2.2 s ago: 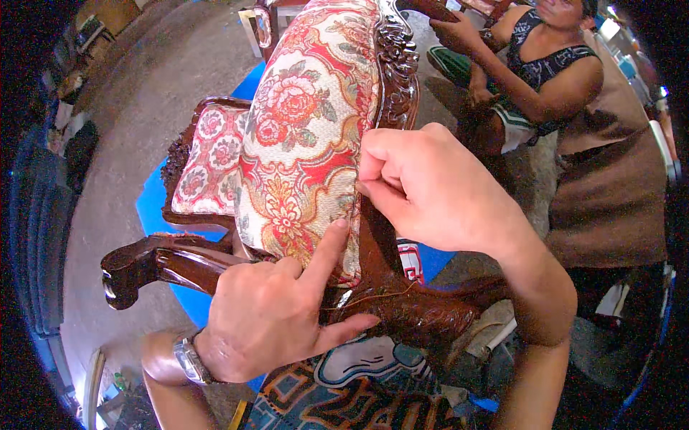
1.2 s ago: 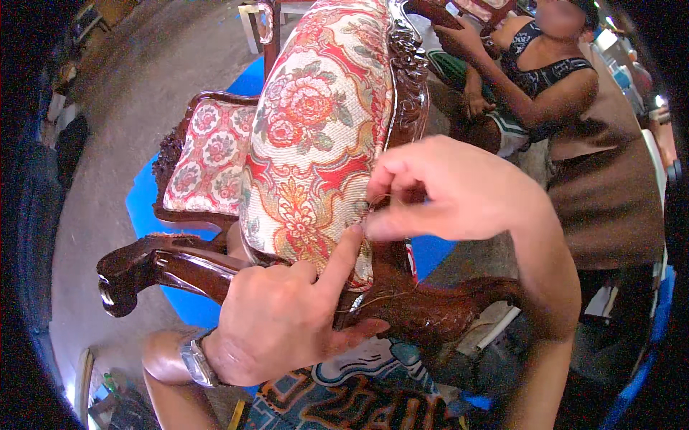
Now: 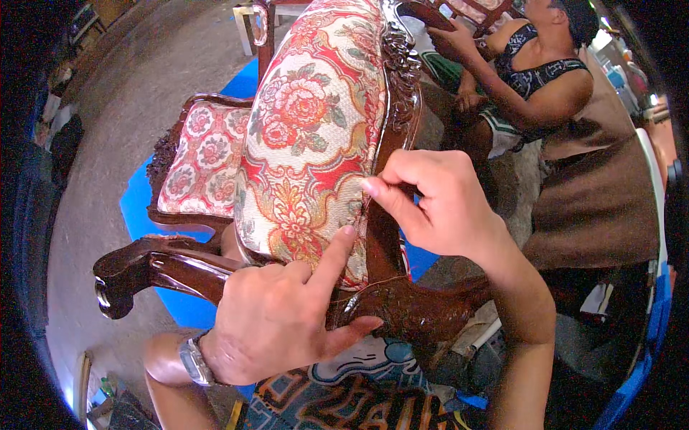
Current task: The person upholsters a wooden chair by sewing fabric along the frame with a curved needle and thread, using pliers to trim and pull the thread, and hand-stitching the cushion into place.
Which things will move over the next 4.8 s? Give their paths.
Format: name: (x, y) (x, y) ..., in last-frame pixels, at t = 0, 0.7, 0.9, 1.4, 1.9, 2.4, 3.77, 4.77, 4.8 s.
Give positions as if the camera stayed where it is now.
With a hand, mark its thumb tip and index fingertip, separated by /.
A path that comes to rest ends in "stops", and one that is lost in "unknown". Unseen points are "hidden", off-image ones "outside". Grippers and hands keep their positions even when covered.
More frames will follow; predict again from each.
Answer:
curved needle: (361, 185) (366, 189) (362, 195) (361, 189) (366, 189) (360, 185) (367, 236) hidden hidden
orange sewing thread: (375, 285) (376, 283) (379, 280) (379, 275) (379, 273) hidden hidden (437, 266) (432, 259)
left hand: (356, 328)/(338, 234) (360, 329)/(339, 233) (358, 329)/(341, 235) (352, 324)/(341, 237) (354, 310)/(342, 234) unknown
right hand: (368, 190)/(391, 189) (369, 194)/(383, 190) (366, 193)/(382, 190) (368, 191)/(389, 197) (370, 187)/(381, 184) (358, 193)/(369, 193) (381, 247)/(380, 249) (606, 156)/(596, 167) (522, 64)/(515, 71)

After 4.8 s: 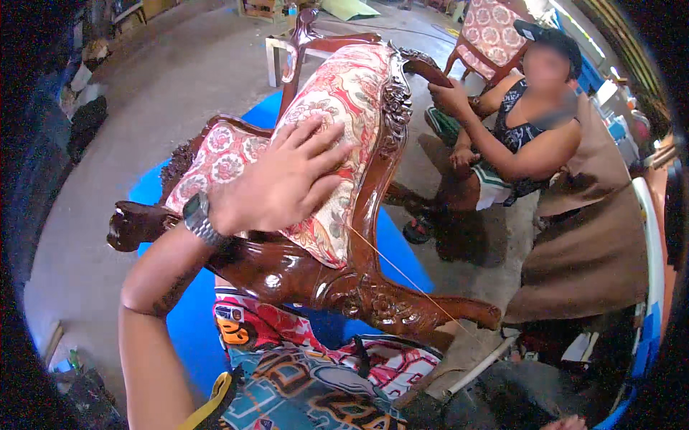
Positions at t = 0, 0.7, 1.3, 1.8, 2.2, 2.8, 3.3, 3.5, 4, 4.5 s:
curved needle: hidden hidden (428, 227) (354, 212) (352, 214) (347, 215) (348, 216) (344, 217) (346, 204) (338, 212)
orange sewing thread: (407, 278) (390, 305) (362, 260) (359, 251) (359, 251) (358, 252) (359, 249) (357, 251) (359, 252) (402, 216)
left hand: (336, 181)/(349, 143) (327, 267)/(348, 233) (311, 259)/(335, 240) (307, 259)/(331, 241) unknown
right hand: (494, 111)/(489, 118) (432, 85)/(433, 83) (446, 237)/(439, 244) (364, 216)/(376, 218) (361, 215)/(374, 218) (356, 220)/(364, 219) (353, 220)/(362, 223) (351, 225)/(359, 227) (347, 207)/(359, 211) (420, 198)/(428, 184)

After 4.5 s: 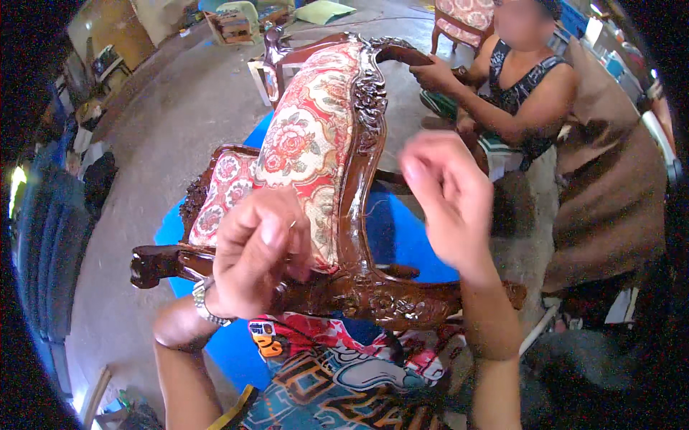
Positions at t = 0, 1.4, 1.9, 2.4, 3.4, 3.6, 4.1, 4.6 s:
curved needle: (292, 224) (500, 252) (440, 240) (336, 222) (336, 223) (335, 222) (334, 224) (338, 229)
orange sewing thread: (366, 213) (413, 293) (362, 266) (355, 261) (354, 260) (350, 260) (350, 262) (356, 265)
left hand: (286, 237)/(299, 255) (333, 306)/(339, 273) (311, 283)/(328, 246) (300, 261)/(325, 245) (296, 261)/(318, 246) (296, 263)/(318, 247) stops
right hand: (391, 189)/(397, 172) (512, 262)/(504, 262) (447, 240)/(450, 237) (349, 226)/(356, 222) (347, 220)/(353, 218) (344, 218)/(351, 218) (346, 223)/(351, 221) (345, 228)/(354, 224)

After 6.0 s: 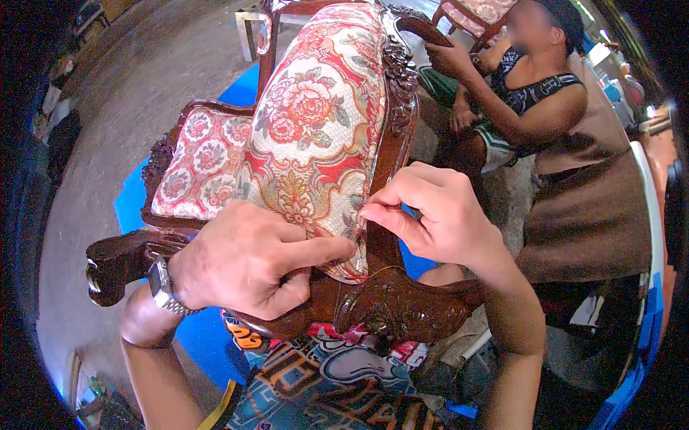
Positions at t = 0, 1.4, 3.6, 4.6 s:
orange sewing thread: (377, 271) hidden (413, 280) hidden
left hand: (287, 272)/(345, 246) (347, 278)/(474, 211) (369, 162)/(374, 99) (269, 242)/(256, 186)
right hand: (365, 218)/(384, 208) (359, 216)/(356, 205) unknown

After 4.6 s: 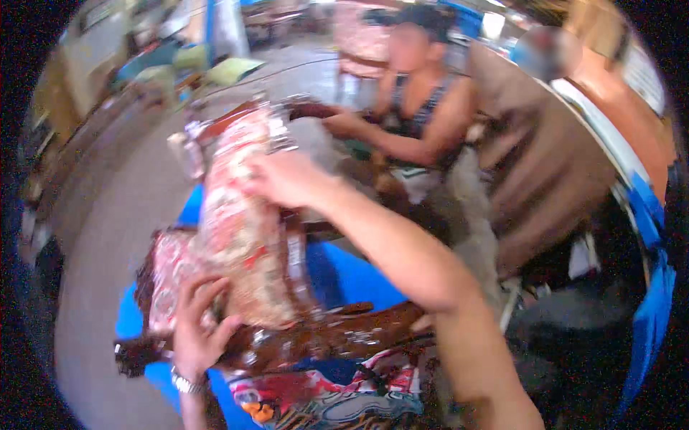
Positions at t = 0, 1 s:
left hand: (235, 325)/(217, 293) (214, 306)/(199, 271)
right hand: (251, 188)/(258, 172) (436, 106)/(434, 91)

